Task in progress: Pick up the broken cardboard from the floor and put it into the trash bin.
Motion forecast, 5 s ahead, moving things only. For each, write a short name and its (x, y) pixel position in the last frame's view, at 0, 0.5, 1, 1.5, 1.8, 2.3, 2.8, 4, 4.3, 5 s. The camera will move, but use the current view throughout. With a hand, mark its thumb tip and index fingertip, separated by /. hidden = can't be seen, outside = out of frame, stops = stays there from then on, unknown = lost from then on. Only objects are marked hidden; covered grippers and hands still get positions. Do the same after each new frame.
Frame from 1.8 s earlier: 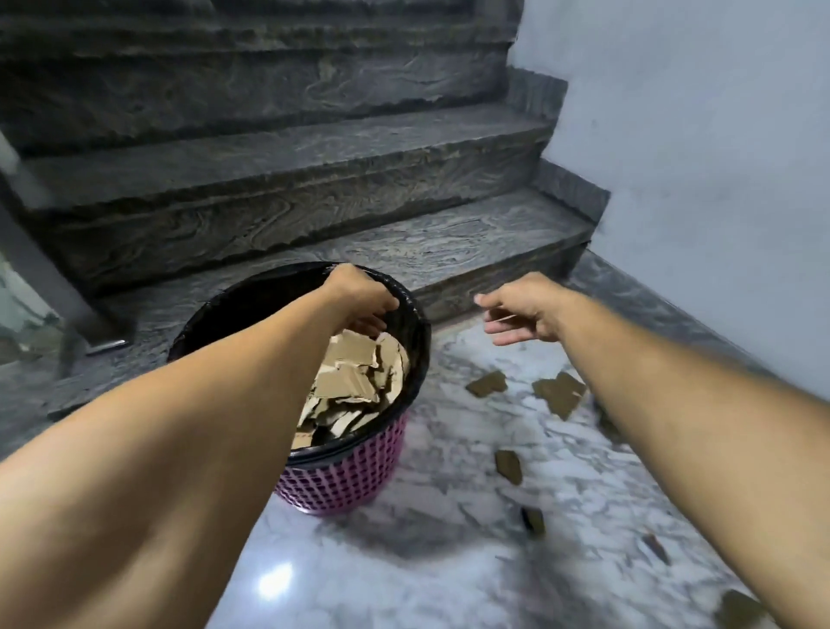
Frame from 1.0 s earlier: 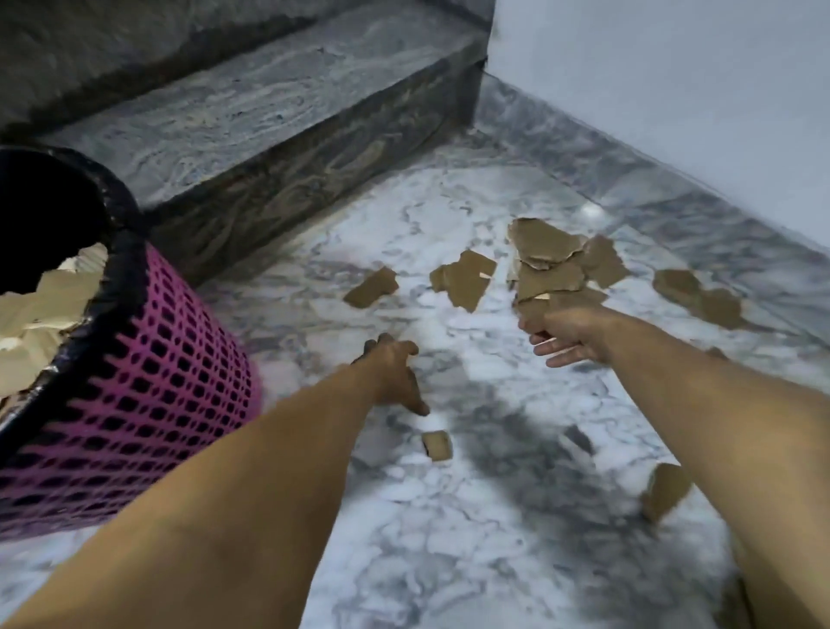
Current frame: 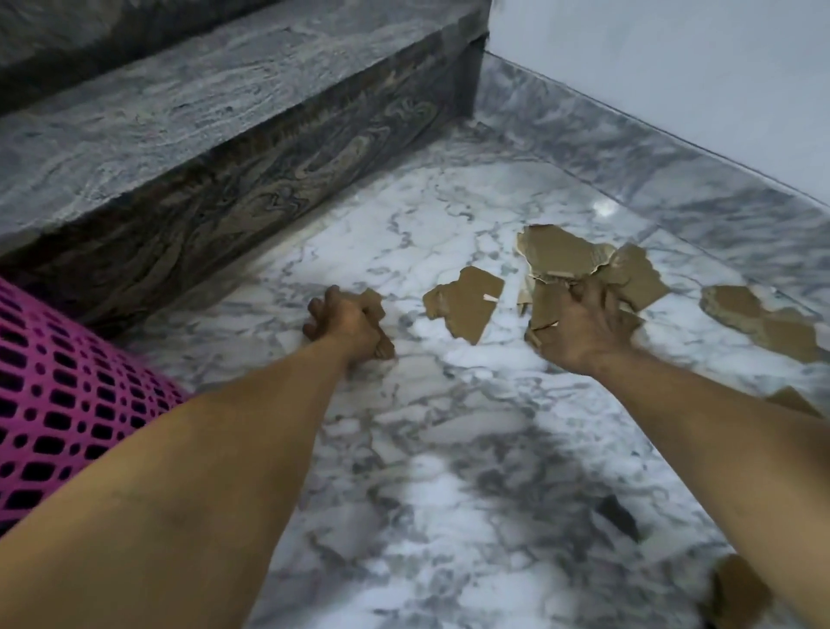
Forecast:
bunch of small cardboard scraps: (368, 324) (452, 295) (479, 290) (487, 285) (496, 322) (508, 370) (537, 430) (583, 497) (569, 496) outside
stack of torn cardboard pieces: (571, 275) (564, 288) (556, 295) (546, 338) (542, 375) (601, 381) (616, 439) (668, 569) (663, 522) (482, 158)
left hand: (365, 313)/(361, 301) (439, 296)/(424, 285) (486, 305)/(446, 274) (478, 315)/(458, 277) (492, 325)/(464, 301) (511, 387)/(489, 350) (568, 460)/(522, 371) (558, 541)/(568, 445) (552, 557)/(553, 465) outside/(15, 51)
right hand: (530, 339)/(551, 291) (579, 288)/(601, 267) (558, 253)/(647, 250) (549, 315)/(594, 289) (549, 350)/(582, 328) (622, 393)/(645, 353) (632, 471)/(656, 384) (747, 619)/(732, 564) (735, 607)/(724, 535) unknown

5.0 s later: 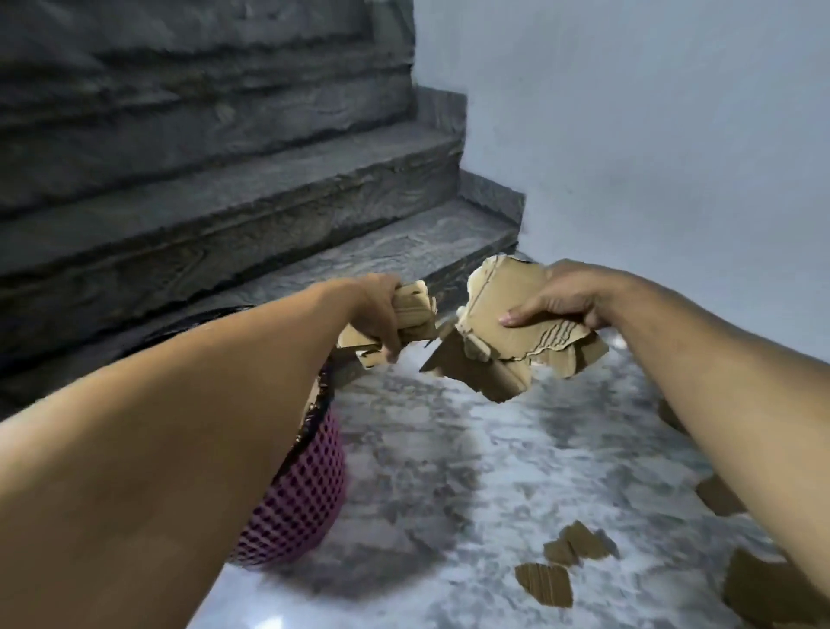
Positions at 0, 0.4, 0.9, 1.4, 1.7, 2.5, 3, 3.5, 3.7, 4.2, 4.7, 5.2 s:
pink trash bin with black liner: (292, 460) (292, 460) (283, 425) (333, 409) (443, 363) (569, 350) stops
bunch of small cardboard scraps: (399, 320) (156, 357) (144, 457) (144, 457) hidden hidden hidden hidden hidden hidden hidden hidden
stack of torn cardboard pieces: (516, 322) (320, 309) (615, 342) stops
handful of jagged cardboard scraps: (558, 571) (558, 571) (558, 571) (558, 571) (558, 571) (558, 571) (558, 571) (571, 560) (561, 573) (587, 573) (664, 604) (760, 591)
bunch of large cardboard pieces: (772, 590) (772, 590) (772, 590) (772, 590) (772, 590) (772, 590) (772, 590) outside outside outside outside outside
left hand: (400, 358)/(403, 305) (157, 411)/(158, 358) (125, 415)/(103, 385) (182, 398)/(179, 382) (373, 355)/(337, 325) (587, 362)/(514, 307) (585, 507)/(555, 452) (545, 611)/(606, 544) (545, 605)/(597, 546) (562, 580)/(586, 576) (665, 589)/(669, 581) (716, 594)/(715, 591)
right hand: (491, 331)/(517, 315) (240, 320)/(284, 304) (275, 357)/(284, 328) (392, 382)/(391, 378) (531, 374)/(528, 359) (688, 345)/(689, 361) (774, 551)/(780, 554) outside outside outside outside outside

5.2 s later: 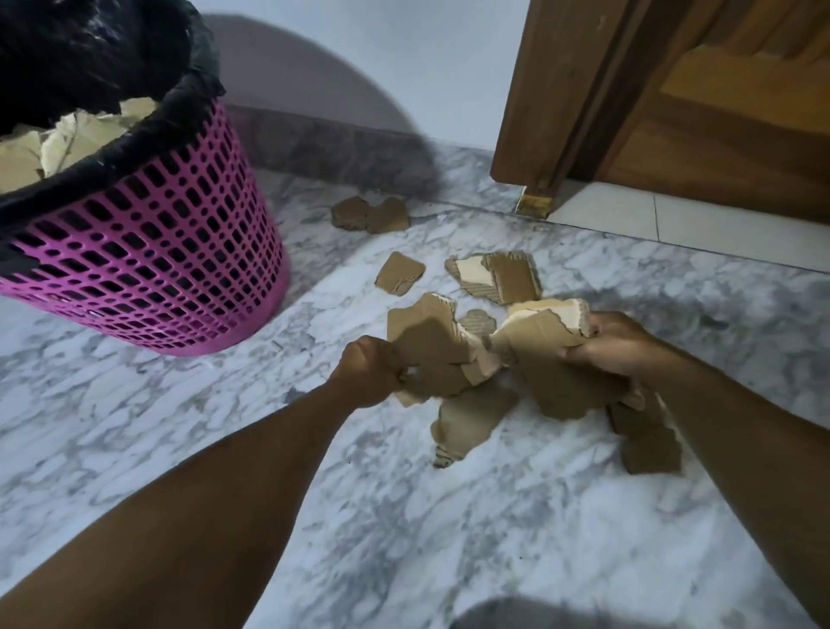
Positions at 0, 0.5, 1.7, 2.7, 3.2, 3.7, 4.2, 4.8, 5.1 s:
handful of jagged cardboard scraps: (432, 350) (456, 346) (355, 250) outside outside hidden hidden hidden hidden
bunch of large cardboard pieces: (555, 357) (616, 378) (482, 232) (111, 125) stops
triangular cardboard piece with scraps: (469, 421) (469, 421) (469, 421) (469, 421) (469, 421) (506, 466) (479, 431) (426, 312) (420, 295)
handful of brown cardboard fragments: hidden hidden (660, 469) (660, 469) (660, 469) (646, 457) (581, 419) (509, 284) (490, 273)
left hand: (397, 380)/(397, 377) (477, 357)/(408, 308) (347, 255)/(332, 226) outside (464, 380)/(456, 299) (480, 476)/(525, 407) (471, 462)/(467, 382) (418, 330)/(413, 267) (403, 315)/(419, 246)
right hand: (556, 355)/(560, 335) (599, 387)/(654, 337) (460, 234)/(477, 205) (206, 41)/(227, 39) (559, 339)/(564, 335) (641, 450)/(650, 413) (549, 410)/(579, 386) (491, 302)/(513, 276) (484, 294)/(497, 260)

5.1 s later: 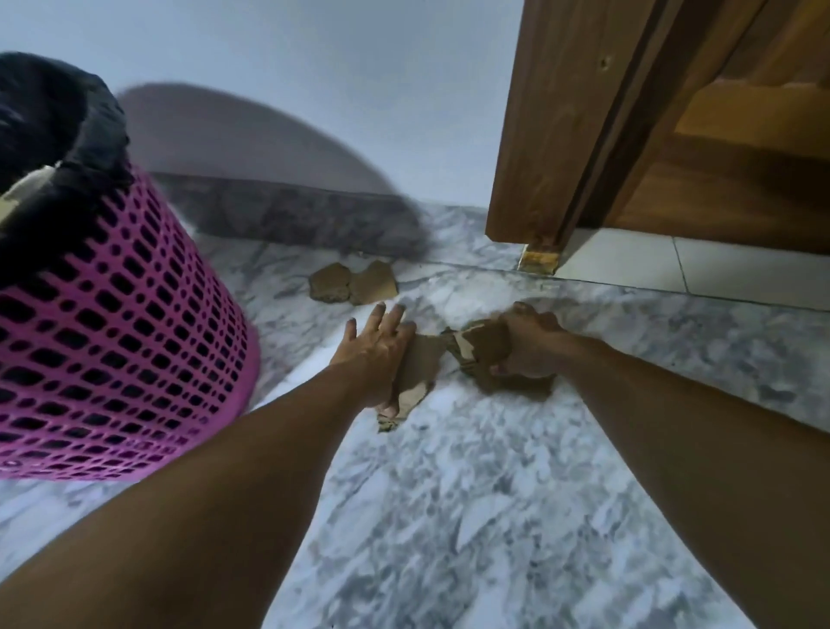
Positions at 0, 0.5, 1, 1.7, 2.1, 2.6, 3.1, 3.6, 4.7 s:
pink trash bin with black liner: (104, 305) (104, 305) (104, 305) (104, 305) (104, 305) (104, 305) (104, 305) (104, 305) (69, 287)
triangular cardboard piece with scraps: (412, 376) (396, 357) (368, 283) (390, 302) (367, 387) (74, 61) outside outside outside
handful of brown cardboard fragments: (493, 353) (496, 365) (457, 350) (460, 349) (469, 372) (350, 29) outside outside (19, 208)
left hand: (392, 404)/(407, 319) (383, 390)/(385, 331) (368, 306)/(334, 252) (398, 317)/(381, 301) (359, 382)/(355, 374) (70, 78)/(90, 18) outside outside outside
right hand: (488, 372)/(500, 327) (485, 389)/(506, 313) (473, 357)/(457, 310) (467, 352)/(458, 311) (481, 374)/(483, 352) (261, 37)/outside outside outside (47, 184)/(58, 62)

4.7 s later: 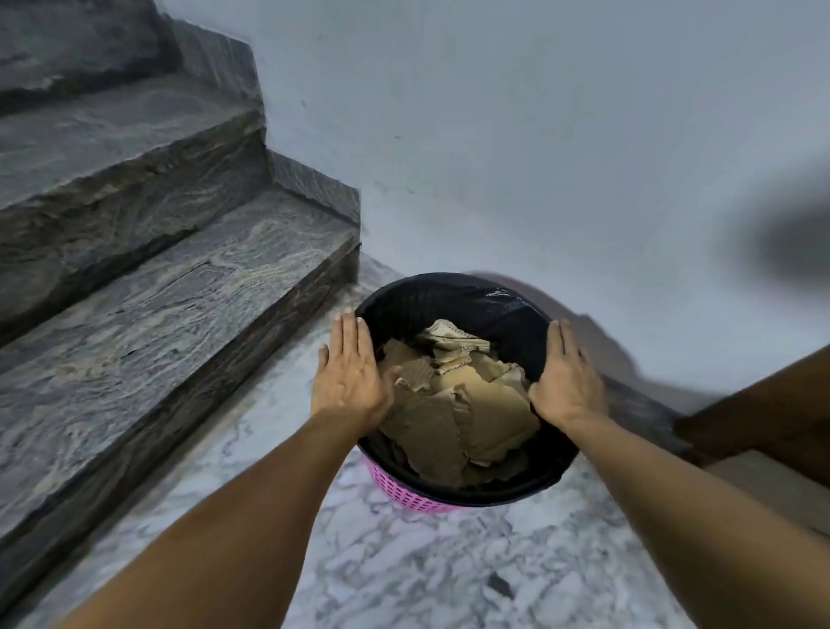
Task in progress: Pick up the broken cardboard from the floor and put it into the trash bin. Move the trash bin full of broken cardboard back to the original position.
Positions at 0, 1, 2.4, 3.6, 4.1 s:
pink trash bin with black liner: (456, 396) (451, 396) (814, 438) hidden hidden
left hand: (397, 358)/(355, 313) (385, 367)/(354, 314) (676, 222)/(620, 264) unknown
right hand: (533, 379)/(556, 323) (540, 373)/(558, 329) outside unknown

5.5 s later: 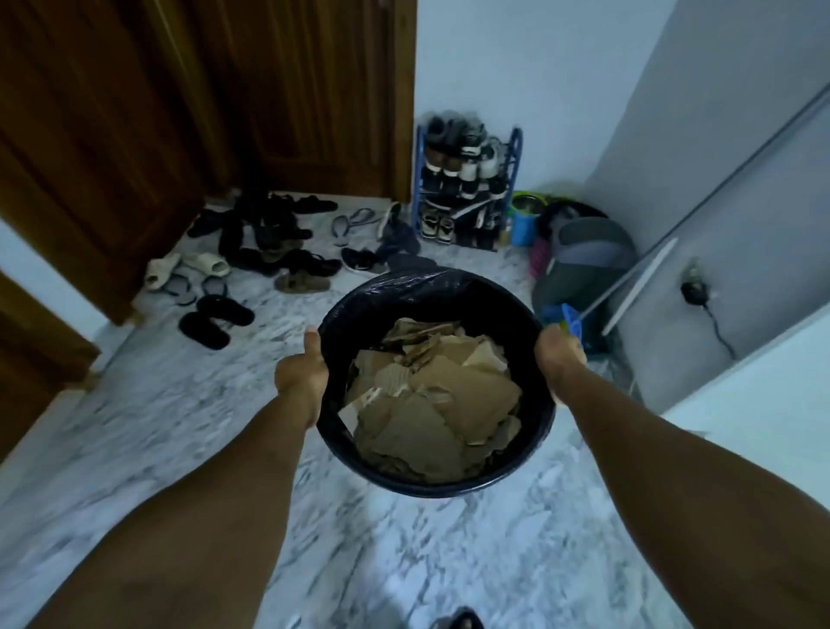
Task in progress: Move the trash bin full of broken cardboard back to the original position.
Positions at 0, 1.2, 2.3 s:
pink trash bin with black liner: (436, 383) (611, 330) (610, 361)
left hand: (318, 329)/(325, 359) (552, 314)/(543, 309) (562, 353)/(563, 351)
right hand: (559, 329)/(559, 341) (678, 344)/(681, 337) (658, 370)/(660, 365)

